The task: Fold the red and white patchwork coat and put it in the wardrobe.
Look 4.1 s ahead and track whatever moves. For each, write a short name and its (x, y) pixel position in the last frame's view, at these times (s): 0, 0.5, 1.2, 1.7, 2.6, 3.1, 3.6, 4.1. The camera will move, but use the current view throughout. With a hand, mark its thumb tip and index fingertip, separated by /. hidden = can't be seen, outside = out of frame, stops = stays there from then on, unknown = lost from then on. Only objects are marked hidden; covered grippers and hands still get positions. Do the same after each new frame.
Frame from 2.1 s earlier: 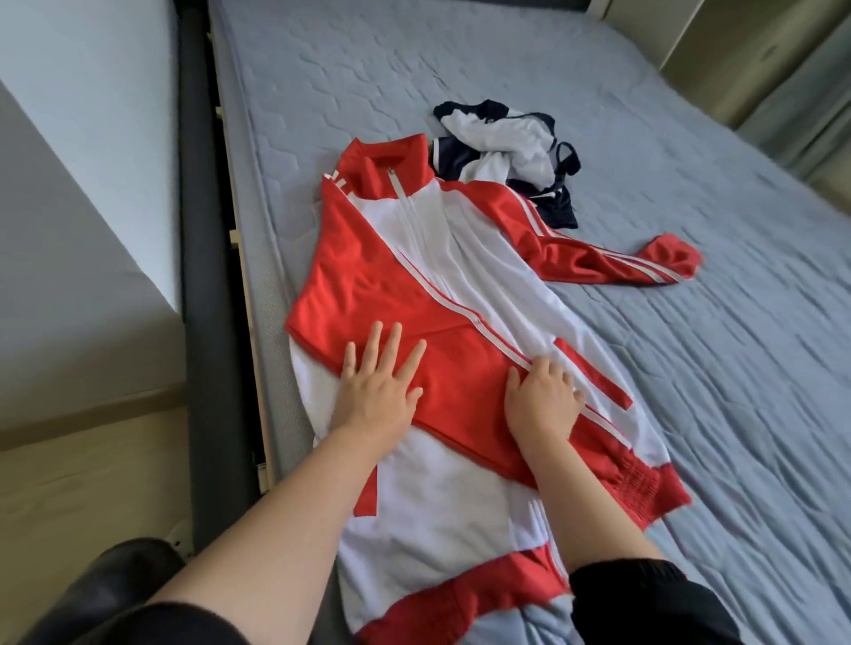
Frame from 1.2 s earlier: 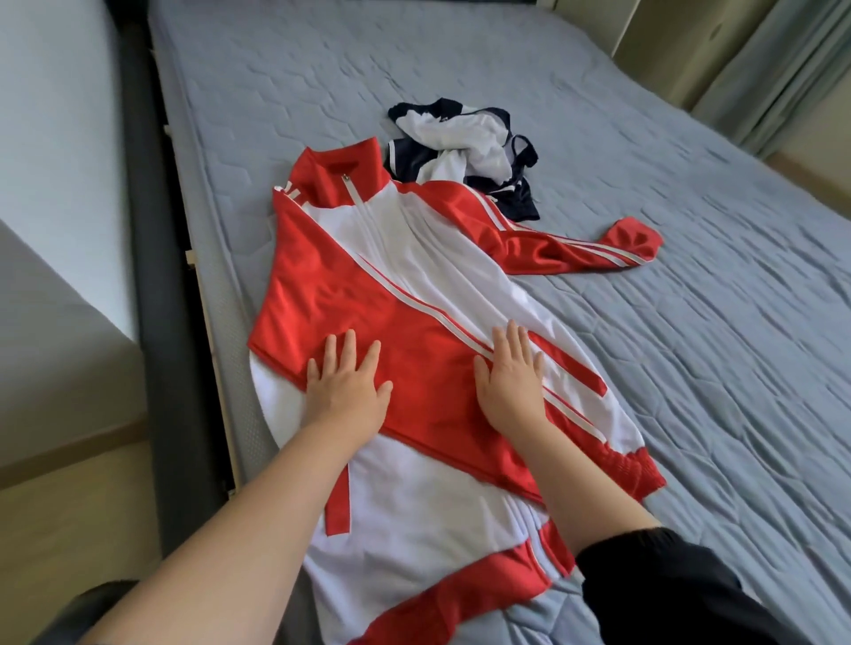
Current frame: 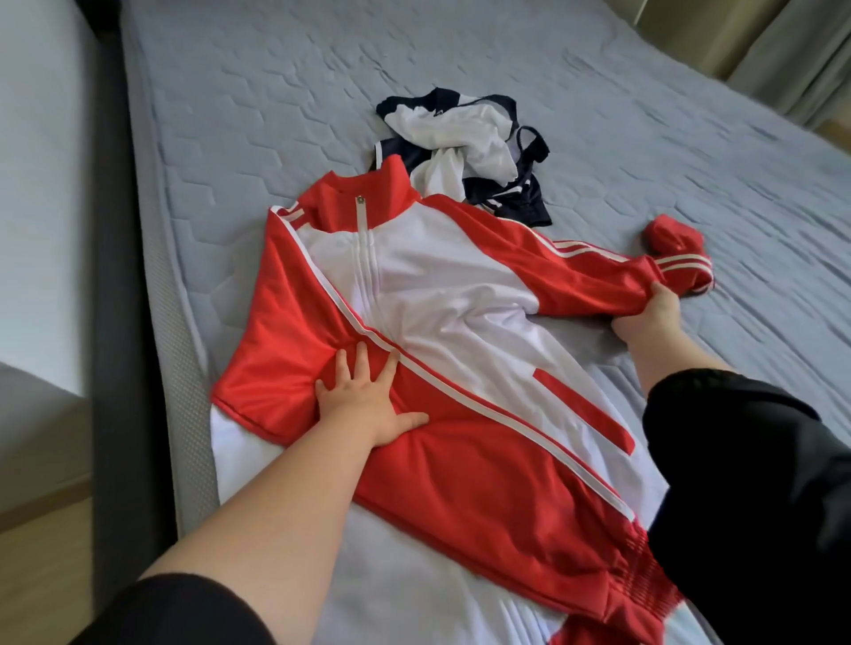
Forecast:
red and white track jacket: (439, 419) (425, 411) (417, 442) (421, 457) (420, 460) (416, 459) (420, 459) (420, 447)
left hand: (428, 415)/(393, 345) (381, 377)/(376, 345) (374, 518)/(399, 467) (374, 517)/(353, 523) (344, 632)/(336, 637) (301, 635)/(312, 620) (356, 532)/(325, 564) (360, 416)/(359, 393)
right hand: (627, 279)/(627, 285) (477, 300)/(451, 274) (473, 409)/(467, 421) (441, 515)/(445, 531) (432, 580)/(453, 578) (453, 559)/(457, 564) (475, 510)/(484, 532) (525, 351)/(507, 356)

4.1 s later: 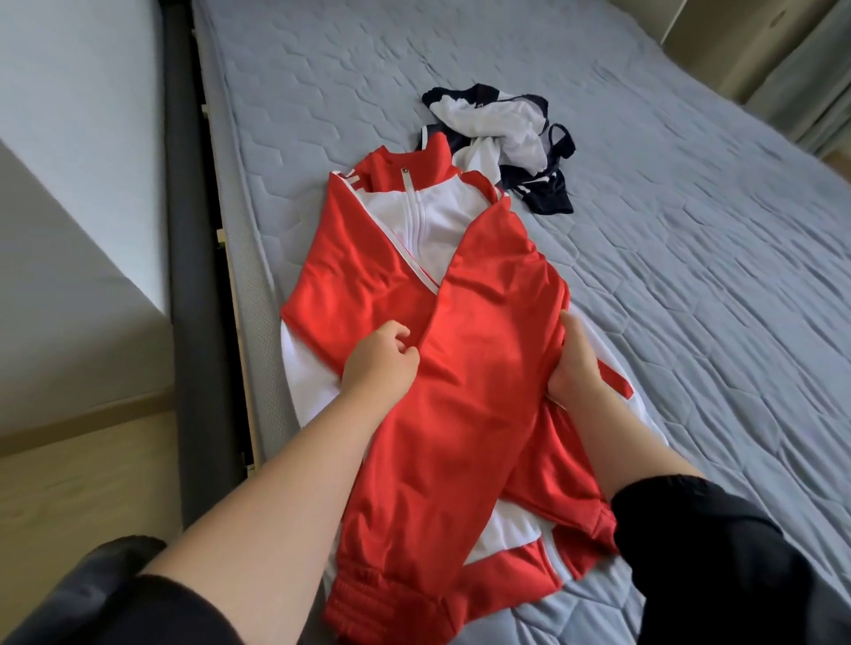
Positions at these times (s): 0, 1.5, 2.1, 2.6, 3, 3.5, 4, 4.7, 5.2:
red and white track jacket: (452, 379) (459, 364) (460, 375) (470, 378) (470, 371) (465, 368) (461, 379) (443, 347) (441, 340)
left hand: (408, 345)/(406, 329) (432, 321)/(425, 331) (399, 357)/(409, 333) (311, 370)/(276, 351) (319, 420)/(298, 444) (324, 559)/(322, 559) (379, 372)/(371, 313) (363, 307)/(347, 271) (368, 295)/(352, 273)
right hand: (547, 307)/(530, 313) (504, 258)/(507, 222) (461, 327)/(471, 295) (423, 387)/(436, 347) (422, 384)/(435, 347) (422, 384)/(435, 346) (424, 369)/(435, 332) (434, 275)/(448, 287) (414, 184)/(418, 147)

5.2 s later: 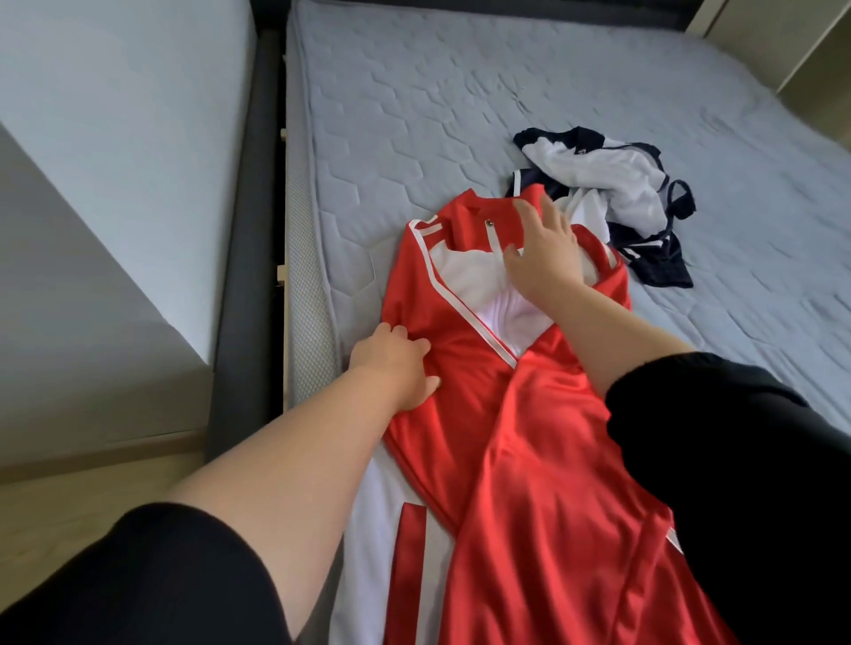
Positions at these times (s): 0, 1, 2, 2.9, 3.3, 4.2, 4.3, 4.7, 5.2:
red and white track jacket: (525, 439) (525, 446) (542, 527) (549, 526) (540, 524) (536, 512) (538, 515) (530, 507) (543, 522)
left hand: (441, 369)/(423, 337) (429, 396)/(432, 357) (473, 386)/(446, 388) (437, 357)/(441, 362) (418, 382)/(426, 372) (403, 306)/(400, 259) (491, 348)/(493, 297) (458, 407)/(418, 349) (478, 511)/(479, 505)
right hand: (512, 242)/(521, 198) (498, 267)/(481, 266) (603, 393)/(596, 396) (620, 360)/(620, 385) (660, 401)/(665, 396) (643, 320)/(673, 289) (558, 344)/(575, 299) (588, 388)/(605, 356) (552, 451)/(558, 399)

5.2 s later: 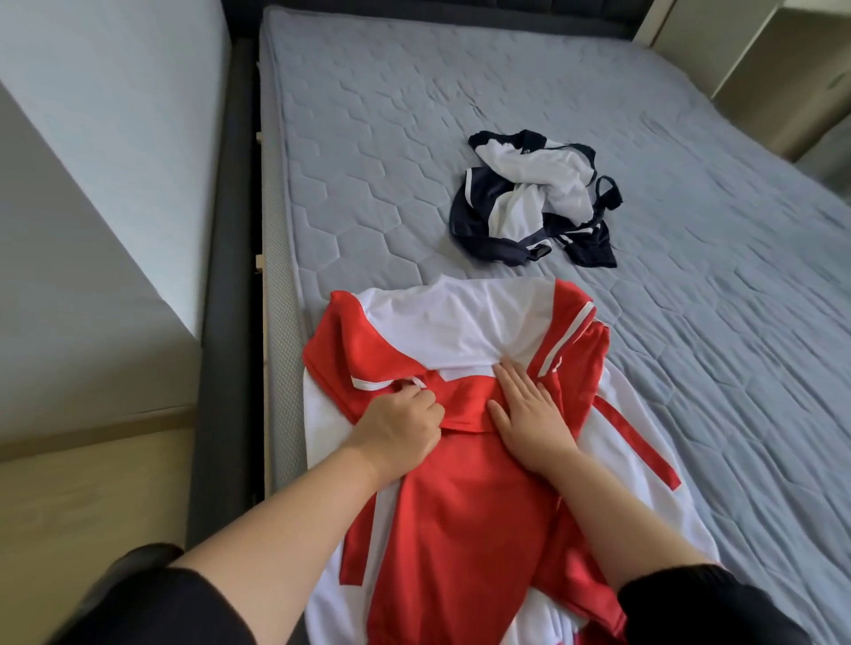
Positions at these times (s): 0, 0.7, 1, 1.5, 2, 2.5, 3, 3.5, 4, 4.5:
red and white track jacket: (479, 452) (488, 463) (482, 464) (479, 446) (479, 449) (457, 351) (482, 402) (475, 412) (479, 422) (479, 465)
left hand: (425, 444)/(424, 435) (394, 370)/(388, 345) (431, 356)/(424, 324) (401, 331)/(402, 298) (374, 337)/(361, 320) (326, 199)/(327, 191) (355, 452)/(368, 438) (352, 439)/(309, 414) (354, 459)/(323, 459) (304, 480)/(281, 438)
right hand: (489, 399)/(496, 359) (453, 436)/(435, 399) (472, 395)/(468, 363) (474, 323)/(484, 286) (523, 327)/(513, 305) (572, 206)/(564, 198) (622, 406)/(620, 387) (624, 441)/(633, 442) (586, 443)/(600, 447) (614, 477)/(687, 433)

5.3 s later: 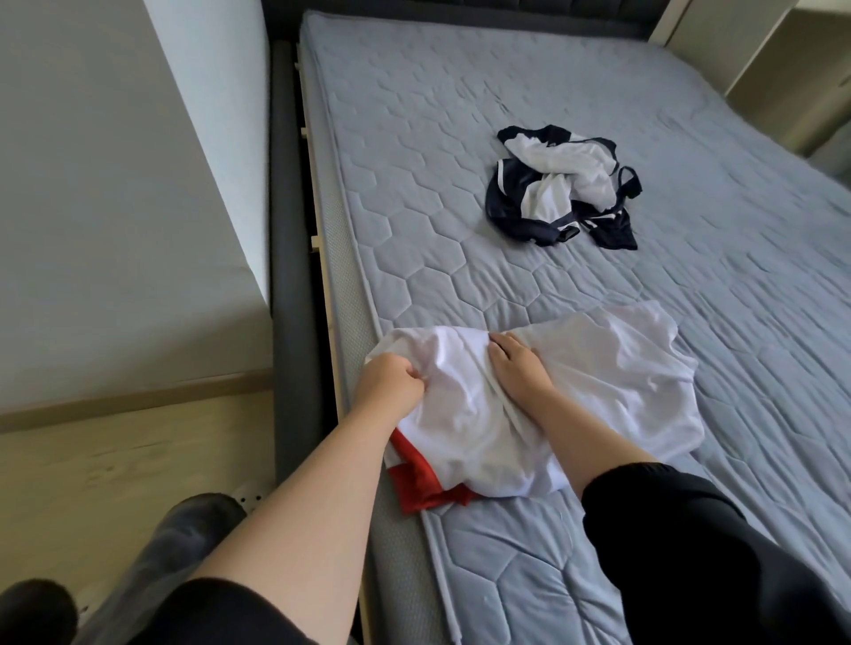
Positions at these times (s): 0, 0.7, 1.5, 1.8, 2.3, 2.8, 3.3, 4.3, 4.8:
red and white track jacket: (539, 399) (537, 398) (538, 398) (540, 402) (529, 400) (523, 404) (519, 404) (539, 398) (482, 393)
left hand: (416, 378)/(416, 387) (393, 320)/(380, 355) (410, 394)/(380, 393) (404, 403)/(408, 400) (445, 420)/(422, 384) (494, 405)/(483, 358) (485, 407)/(474, 362) (440, 411)/(407, 396) (378, 350)/(371, 339)
right hand: (492, 345)/(488, 336) (482, 352)/(487, 334) (494, 355)/(492, 339) (506, 365)/(501, 354) (525, 380)/(535, 353) (540, 378)/(532, 344) (600, 335)/(621, 309) (495, 387)/(507, 352) (442, 370)/(451, 340)

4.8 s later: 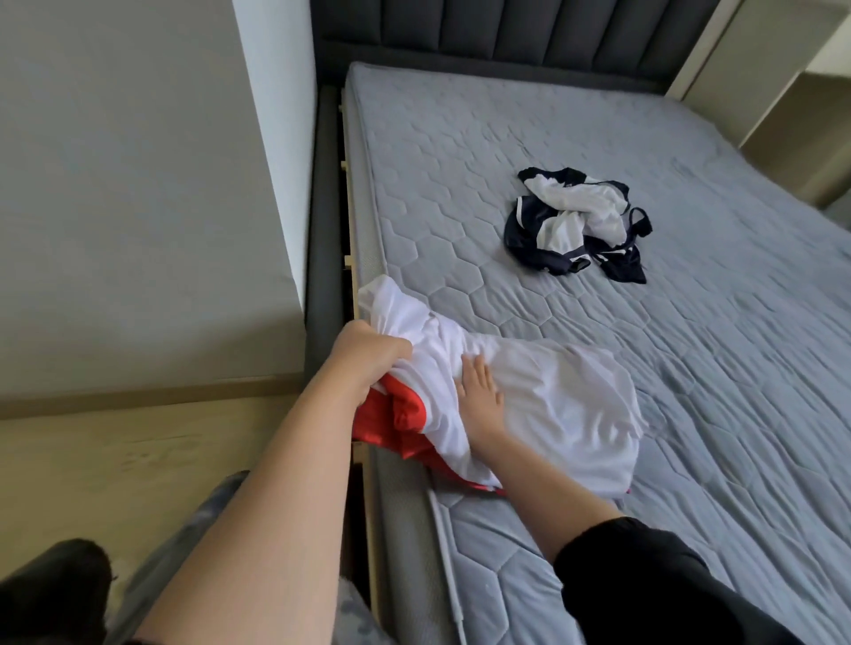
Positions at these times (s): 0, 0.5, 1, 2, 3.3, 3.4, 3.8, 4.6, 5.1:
red and white track jacket: (492, 399) (462, 392) (479, 387) (484, 399) (490, 403) (486, 403) (488, 409) (490, 405) (493, 399)
left hand: (403, 350)/(397, 342) (446, 343)/(422, 322) (448, 386)/(464, 372) (455, 449)/(473, 374) (479, 402)/(457, 349) (480, 409)/(466, 358) (482, 421)/(471, 369) (472, 392)/(456, 362) (483, 391)/(464, 350)
right hand: (457, 377)/(466, 352) (437, 383)/(415, 383) (528, 348)/(508, 366) (536, 425)/(530, 425) (557, 429)/(571, 451) (571, 405)/(573, 421) (509, 316)/(515, 338) (547, 361)/(566, 367) (523, 386)/(517, 386)

